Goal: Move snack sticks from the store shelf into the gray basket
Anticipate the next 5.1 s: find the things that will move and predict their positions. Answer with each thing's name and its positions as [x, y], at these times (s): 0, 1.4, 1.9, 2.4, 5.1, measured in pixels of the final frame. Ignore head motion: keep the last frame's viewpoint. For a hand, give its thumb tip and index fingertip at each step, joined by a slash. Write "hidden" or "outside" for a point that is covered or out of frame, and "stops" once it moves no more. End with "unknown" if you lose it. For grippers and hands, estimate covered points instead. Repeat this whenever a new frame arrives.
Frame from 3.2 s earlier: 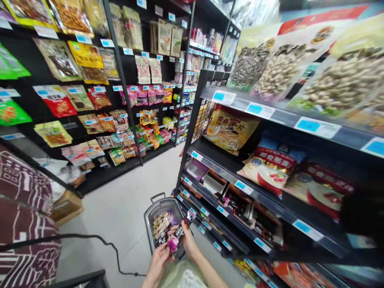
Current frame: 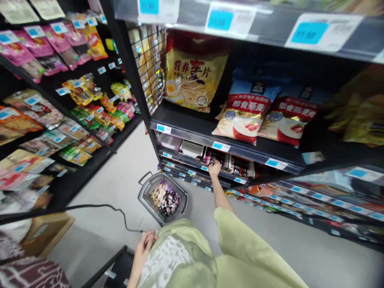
right hand: [210, 164]/[210, 161] [172, 209]/[172, 206] [167, 198]/[170, 196] [164, 195]/[170, 194] unknown

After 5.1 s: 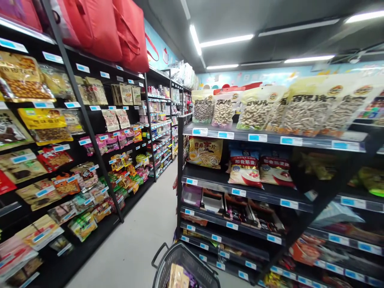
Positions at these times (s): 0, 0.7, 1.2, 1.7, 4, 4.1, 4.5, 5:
beige snack stick: hidden hidden outside hidden [210, 277] [211, 277] [211, 285] outside

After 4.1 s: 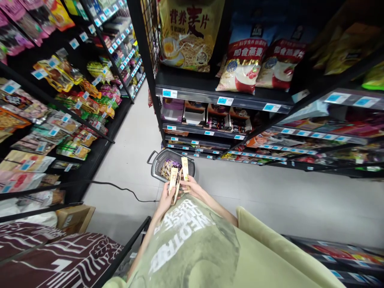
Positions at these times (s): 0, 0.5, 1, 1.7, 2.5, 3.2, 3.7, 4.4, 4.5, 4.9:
beige snack stick: [185, 169] [185, 172] [187, 173] [202, 165] [204, 147] [206, 148] hidden hidden hidden hidden
beige snack stick: [178, 186] [174, 182] [178, 177] [195, 170] [199, 183] [198, 183] [192, 176] [188, 174] [187, 173] [187, 170]
beige snack stick: [173, 181] [171, 182] [174, 177] [192, 172] [197, 185] [196, 184] [190, 178] [185, 178] stops
left hand: [176, 187]/[173, 183] [179, 190]/[177, 188] [185, 185]/[179, 182] [203, 173]/[197, 175] [202, 183]/[203, 188] [201, 183]/[201, 188] [193, 177]/[194, 178] [190, 176]/[187, 177] stops
right hand: [179, 182]/[182, 178] [185, 171]/[182, 175] [187, 176]/[187, 174] [203, 168]/[203, 170] [206, 146]/[205, 146] [209, 146]/[207, 145] [195, 164]/[194, 168] [187, 173]/[186, 174] [187, 172]/[186, 174] [186, 167]/[185, 171]

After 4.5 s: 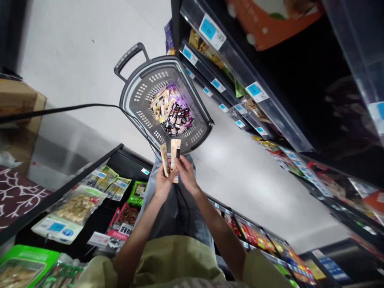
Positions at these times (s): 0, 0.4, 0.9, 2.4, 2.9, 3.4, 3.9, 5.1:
beige snack stick: [175, 159] [178, 154] [188, 152] hidden hidden hidden hidden hidden
beige snack stick: [164, 162] [165, 159] [173, 162] [180, 165] [183, 156] [187, 159] [184, 157] [255, 112]
left hand: [178, 170]/[172, 160] [179, 167]/[173, 159] [179, 163]/[180, 163] [178, 164]/[186, 163] [180, 164]/[185, 166] [184, 169]/[181, 165] [183, 169]/[177, 165] [180, 168]/[181, 167]
right hand: [175, 159]/[170, 159] [180, 150]/[174, 152] [190, 151]/[188, 151] [199, 148]/[195, 148] [184, 153]/[182, 153] [191, 147]/[181, 149] [191, 148]/[181, 148] [266, 110]/[265, 107]

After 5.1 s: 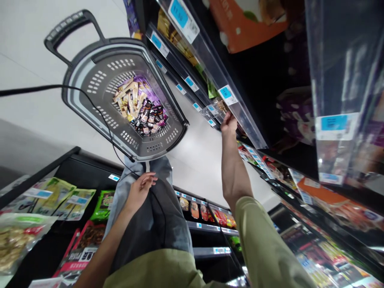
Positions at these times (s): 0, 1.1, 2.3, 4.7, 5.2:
black snack stick: hidden hidden [154, 115] outside outside
left hand: [154, 177]/[155, 174] [145, 159]/[149, 157] [146, 151]/[150, 150] unknown

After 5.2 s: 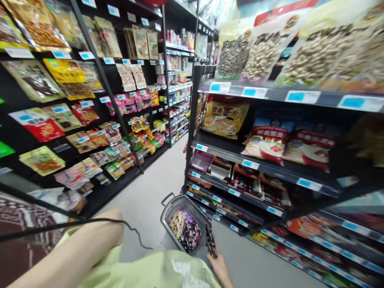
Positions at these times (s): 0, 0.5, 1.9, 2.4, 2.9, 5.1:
black snack stick: [211, 241] [220, 232] [219, 245] [224, 247] [222, 247] [292, 194]
black snack stick: hidden hidden hidden hidden [147, 217] [237, 209]
right hand: [209, 253]/[209, 253] [211, 234]/[212, 235] [213, 235]/[216, 236] [215, 238]/[220, 238] [224, 236]/[219, 236] [291, 191]/[291, 194]

